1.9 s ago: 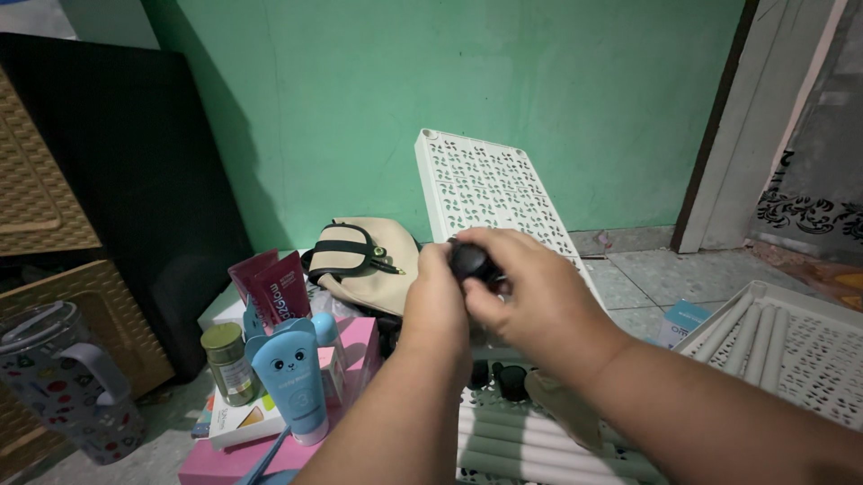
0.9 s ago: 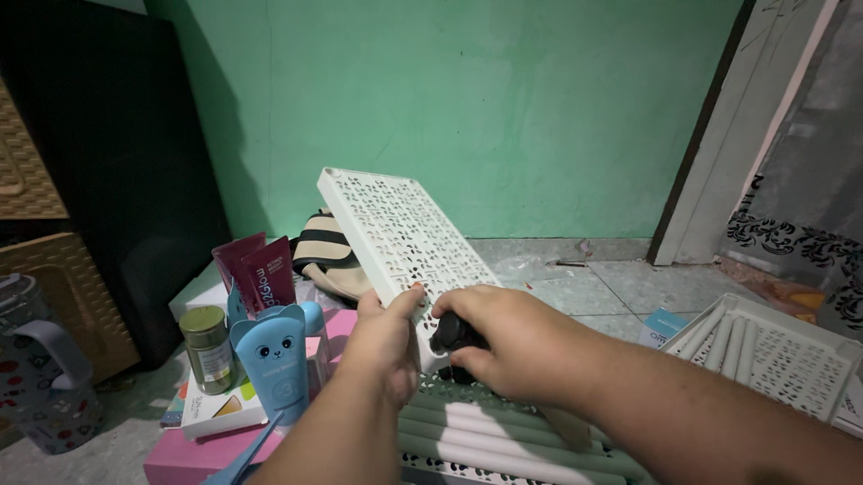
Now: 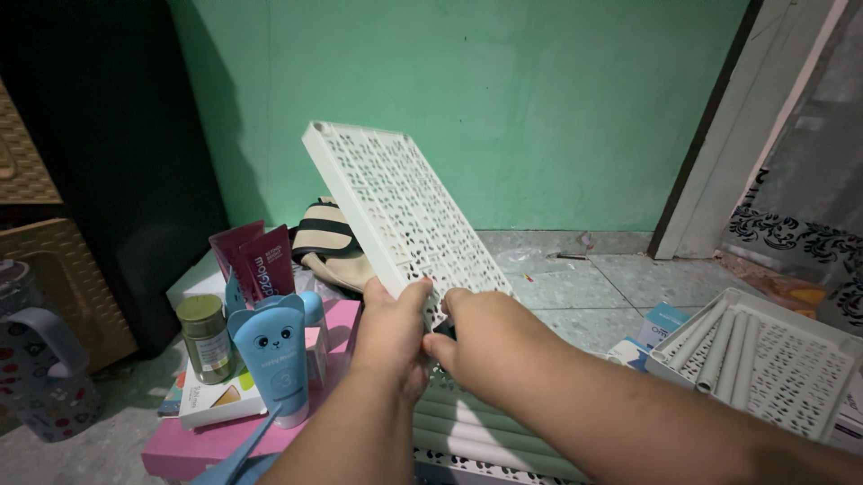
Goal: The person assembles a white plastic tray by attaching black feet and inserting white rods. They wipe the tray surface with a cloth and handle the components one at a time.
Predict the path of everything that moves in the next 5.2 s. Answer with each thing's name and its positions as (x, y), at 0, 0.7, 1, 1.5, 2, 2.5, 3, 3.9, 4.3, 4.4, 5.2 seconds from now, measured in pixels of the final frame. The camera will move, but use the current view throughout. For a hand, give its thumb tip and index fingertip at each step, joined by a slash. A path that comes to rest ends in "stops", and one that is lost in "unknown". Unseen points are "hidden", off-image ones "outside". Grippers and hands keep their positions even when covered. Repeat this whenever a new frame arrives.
white perforated plastic tray: (411, 226) (421, 211) (427, 224) (413, 242) (418, 236) (423, 219) (400, 220) (394, 234) (475, 246) (480, 237) (443, 201)
black caster wheel: (445, 327) (444, 338) (454, 334) (458, 338) (453, 348) (458, 346) (469, 345) (434, 318) (420, 337) (422, 317) (326, 247)
black caster wheel: (509, 372) (509, 372) (509, 372) (509, 372) (509, 372) (509, 372) (509, 372) hidden hidden hidden (540, 306)
left hand: (425, 281)/(407, 266) (432, 284)/(420, 263) (439, 289)/(426, 269) (429, 289)/(419, 274) (432, 292)/(421, 277) (436, 285)/(428, 270) (432, 281)/(417, 259) (392, 274)/(385, 260) (411, 271)/(438, 273) (392, 256)/(440, 254) (427, 273)/(434, 263)
right hand: (432, 349)/(455, 327) (440, 361)/(459, 336) (435, 361)/(443, 296) (456, 356)/(458, 325) (450, 375)/(456, 333) (454, 357)/(471, 349) (464, 300)/(486, 322) (539, 318)/(530, 320) (544, 268)/(525, 294) (545, 262)/(524, 281) (528, 278)/(537, 272)

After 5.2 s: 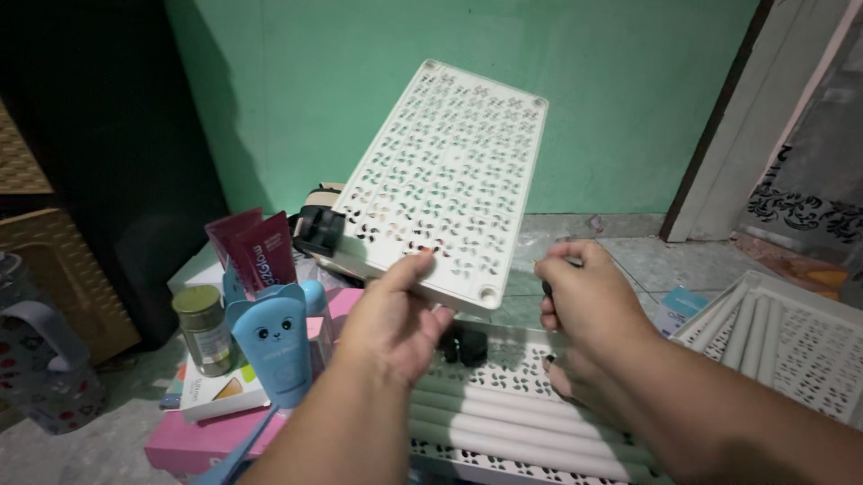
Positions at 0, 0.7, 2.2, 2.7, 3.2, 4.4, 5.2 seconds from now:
white perforated plastic tray: (442, 178) (430, 196) (423, 208) (436, 209) (430, 212) (513, 228) (410, 224)
black caster wheel: (318, 229) (321, 217) (327, 214) (338, 207) (323, 217) (360, 178) (291, 143)
black caster wheel: (547, 287) (482, 300) (457, 316) (465, 320) (470, 305) (414, 242) (284, 236)
left hand: (426, 255)/(434, 245) (413, 253)/(416, 241) (405, 251)/(396, 233) (415, 255)/(406, 228) (409, 255)/(405, 237) (421, 257)/(444, 250) (389, 250)/(389, 246)
right hand: (534, 258)/(543, 252) (479, 322)/(477, 289) (454, 336)/(475, 307) (459, 349)/(465, 293) (463, 335)/(480, 297) (571, 225)/(552, 233) (502, 362)/(465, 335)

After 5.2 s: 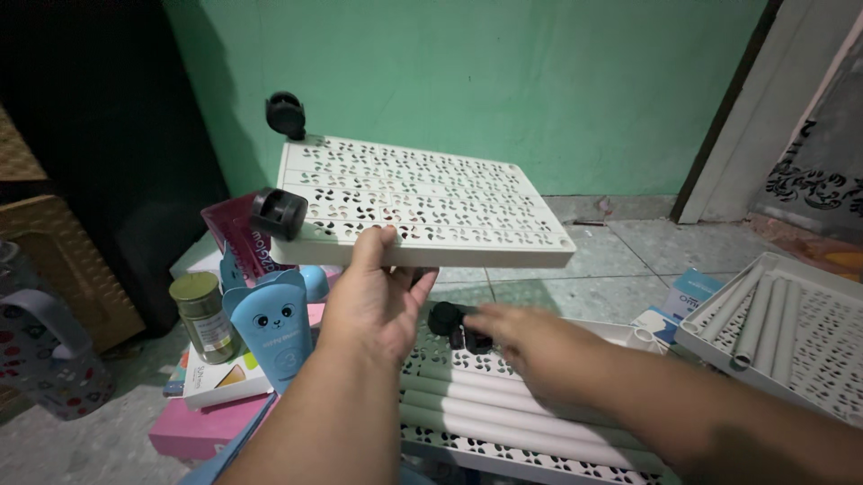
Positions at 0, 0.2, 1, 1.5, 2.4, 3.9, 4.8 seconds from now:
white perforated plastic tray: (411, 202) (429, 206) (441, 209) (415, 194) (351, 183) (334, 187) (329, 183)
black caster wheel: (285, 113) (293, 140) (320, 122) (307, 87) (237, 61) (226, 47) (210, 37)
black caster wheel: (278, 213) (274, 221) (265, 205) (220, 171) (145, 160) (154, 161) (143, 164)
black caster wheel: (477, 338) (483, 349) (581, 299) (541, 306) (532, 248) (497, 265) (494, 281)
left hand: (389, 229)/(390, 226) (387, 229)/(393, 227) (370, 222)/(383, 213) (473, 236)/(467, 218) (430, 244)/(415, 228) (420, 240)/(414, 229) (419, 244)/(414, 235)
right hand: (506, 347)/(468, 319) (498, 373)/(464, 345) (609, 226)/(568, 260) (568, 228)/(534, 243) (513, 254)/(515, 239) (497, 283)/(518, 275) (470, 279)/(505, 297)

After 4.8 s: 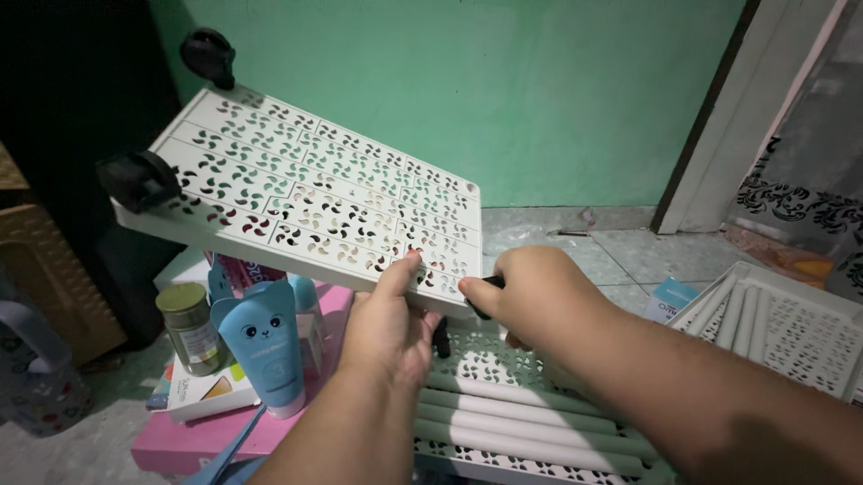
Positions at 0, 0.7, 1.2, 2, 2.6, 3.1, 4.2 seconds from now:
white perforated plastic tray: (324, 197) (333, 195) (440, 235) (412, 205) (383, 203) (390, 200) (393, 203)
black caster wheel: (208, 55) (238, 51) (414, 123) (473, 129) (434, 126) (450, 120) (458, 126)
black caster wheel: (138, 179) (162, 161) (313, 142) (383, 116) (345, 111) (358, 107) (367, 98)
black caster wheel: (487, 294) (483, 294) (451, 314) (307, 215) (293, 227) (289, 227) (302, 211)
black caster wheel: (441, 337) (441, 337) (441, 337) (441, 337) (433, 334) (528, 282) (477, 271)
left hand: (412, 256)/(407, 247) (422, 260)/(412, 245) (427, 264)/(436, 254) (411, 252)/(411, 238) (395, 260)/(386, 248) (398, 259)/(394, 245) (401, 259)/(406, 245)
right hand: (463, 291)/(497, 309) (458, 309)/(492, 288) (570, 237)/(555, 261) (520, 264)/(480, 282) (463, 373)/(439, 353) (530, 302)/(530, 261) (482, 289)/(468, 233)

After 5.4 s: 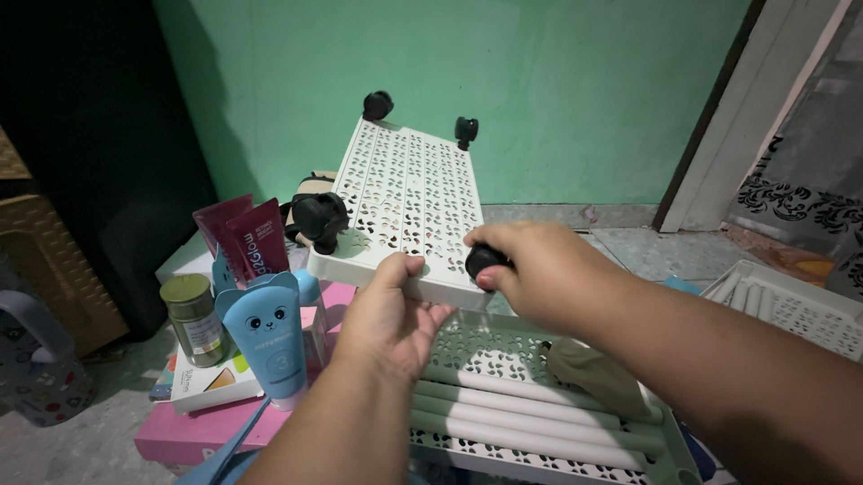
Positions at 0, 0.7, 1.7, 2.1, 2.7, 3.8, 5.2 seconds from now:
white perforated plastic tray: (405, 209) (416, 215) (408, 210) (431, 204) (498, 168) (534, 271) (517, 305)
black caster wheel: (465, 131) (484, 144) (477, 141) (481, 155) hidden hidden hidden
black caster wheel: (378, 105) (399, 112) (394, 102) (404, 114) hidden hidden hidden
black caster wheel: (320, 217) (333, 212) (328, 213) (383, 171) (572, 68) hidden hidden
black caster wheel: (485, 263) (501, 275) (496, 288) hidden hidden (607, 315) hidden
left hand: (416, 258)/(424, 249) (423, 266)/(426, 253) (413, 268)/(416, 256) (464, 239)/(478, 237) (544, 204)/(510, 195) (456, 298)/(449, 274) (455, 299)/(447, 281)
right hand: (484, 281)/(471, 238) (495, 291)/(474, 254) (473, 304)/(498, 293) (487, 294)/(484, 236) (563, 202)/(574, 194) (593, 269)/(589, 281) (588, 298)/(583, 327)

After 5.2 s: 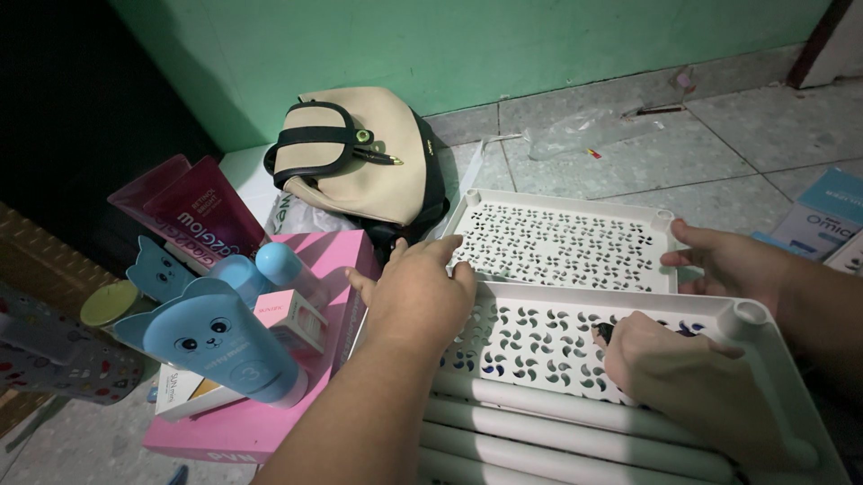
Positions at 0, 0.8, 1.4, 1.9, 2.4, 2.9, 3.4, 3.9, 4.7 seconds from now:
white plastic rod: outside outside outside outside (489, 303) (399, 321) hidden hidden hidden
beige wiping cloth: (688, 381) (688, 381) (688, 381) (688, 381) (666, 366) (646, 352) (670, 209) (668, 206) (683, 207)
left hand: (463, 269)/(454, 238) (475, 263)/(471, 234) (661, 410)/(657, 357) (645, 392)/(643, 329) (523, 263)/(527, 241) (463, 267)/(478, 264) (501, 259)/(542, 265) (630, 296)/(644, 328) (608, 275)/(640, 328)
right hand: (673, 226)/(664, 266) (681, 172)/(666, 195) outside outside (573, 331)/(556, 293) (626, 411)/(639, 340) (689, 203)/(672, 231) (663, 201)/(610, 275) (658, 209)/(631, 267)

